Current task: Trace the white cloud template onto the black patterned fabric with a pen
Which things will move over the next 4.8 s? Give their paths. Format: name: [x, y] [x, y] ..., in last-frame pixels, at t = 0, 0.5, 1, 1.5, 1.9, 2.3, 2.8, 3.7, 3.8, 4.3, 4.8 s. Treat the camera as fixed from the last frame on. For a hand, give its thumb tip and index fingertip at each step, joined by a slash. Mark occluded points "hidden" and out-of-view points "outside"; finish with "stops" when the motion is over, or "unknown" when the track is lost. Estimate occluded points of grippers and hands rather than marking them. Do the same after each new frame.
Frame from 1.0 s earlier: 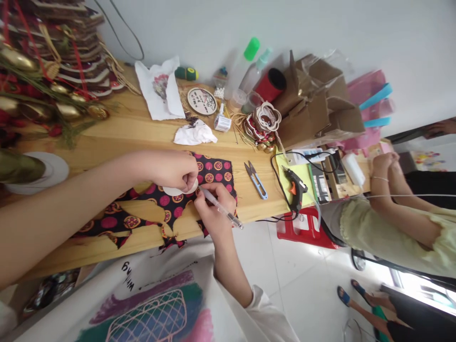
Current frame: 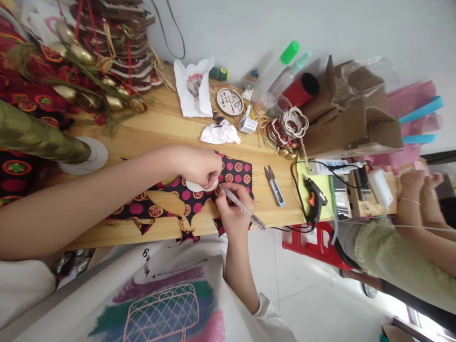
right hand: [222, 191]/[221, 187] [221, 193]/[220, 189] [220, 194]/[219, 190] [220, 193]/[219, 190] [220, 193]/[218, 191] [218, 194]/[216, 191] [214, 197]/[212, 195] [214, 196]/[211, 195] [216, 196]/[213, 193] [219, 195]/[217, 191] [219, 195]/[217, 191]

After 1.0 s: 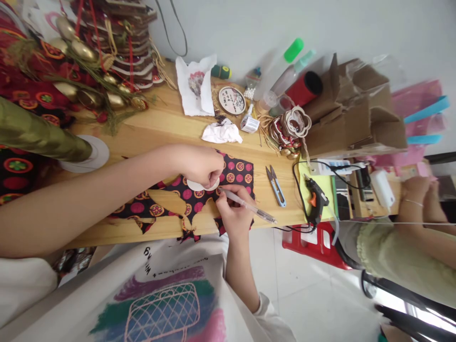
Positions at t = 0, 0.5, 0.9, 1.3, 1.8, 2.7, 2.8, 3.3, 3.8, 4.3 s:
right hand: [221, 194]/[221, 190] [221, 193]/[221, 190] [221, 193]/[219, 190] [220, 194]/[218, 191] [215, 196]/[213, 194] [215, 196]/[212, 194] [217, 195]/[214, 193] [220, 195]/[218, 191] stops

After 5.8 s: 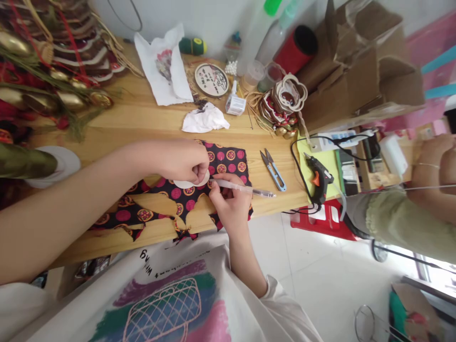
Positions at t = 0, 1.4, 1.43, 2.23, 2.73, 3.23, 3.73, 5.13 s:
clear plastic pen: [242, 187] [246, 188] [247, 188] [264, 206] [261, 176] [256, 173] [259, 166] [157, 111]
right hand: [214, 183]/[210, 180] [215, 183]/[213, 181] [215, 183]/[213, 181] [232, 187]/[235, 181] [227, 165]/[226, 158] [233, 162]/[232, 148] [241, 161]/[238, 147] [143, 146]/[157, 156]

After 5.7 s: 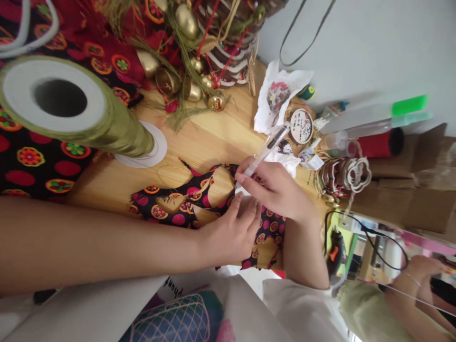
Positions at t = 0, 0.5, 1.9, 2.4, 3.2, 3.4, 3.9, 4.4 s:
clear plastic pen: [262, 156] [264, 153] [281, 148] [278, 152] [278, 151] [281, 150] [278, 150] [266, 156]
right hand: [237, 176]/[239, 183] [239, 172]/[242, 181] [253, 168]/[255, 178] [255, 170]/[259, 181] [253, 170]/[259, 184] [253, 171]/[260, 184] [252, 172]/[257, 183] [248, 174]/[250, 181]

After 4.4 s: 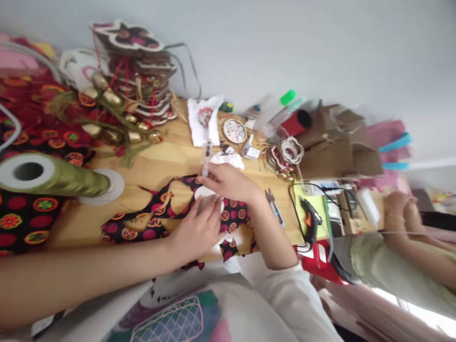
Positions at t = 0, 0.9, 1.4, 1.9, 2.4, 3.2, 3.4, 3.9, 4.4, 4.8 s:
clear plastic pen: [207, 161] [210, 158] [223, 162] [232, 168] [227, 170] [216, 160] [223, 162] stops
left hand: [226, 229]/[221, 208] [235, 225]/[220, 207] [232, 232]/[220, 208] [232, 229]/[223, 207] [234, 225]/[224, 207] stops
right hand: [198, 179]/[203, 184] [200, 177]/[206, 184] [209, 168]/[210, 178] [215, 183]/[214, 181] [216, 183]/[214, 183] [205, 179]/[208, 183] [209, 179]/[211, 183] stops

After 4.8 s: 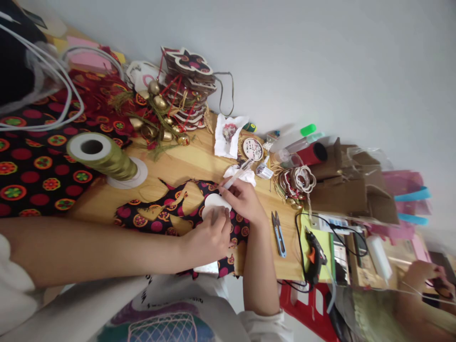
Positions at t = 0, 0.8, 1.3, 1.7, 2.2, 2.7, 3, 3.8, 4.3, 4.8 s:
clear plastic pen: [236, 177] [236, 176] [235, 177] [238, 178] [236, 177] [228, 179] [234, 178] [231, 176] [224, 179] [232, 176]
right hand: [220, 190]/[219, 192] [221, 189]/[221, 193] [215, 188]/[213, 191] [219, 188]/[217, 191] [218, 189]/[214, 191] [210, 190]/[208, 193] [214, 188]/[211, 191] [212, 189]/[210, 192] [207, 190]/[205, 193] [214, 187]/[213, 190]

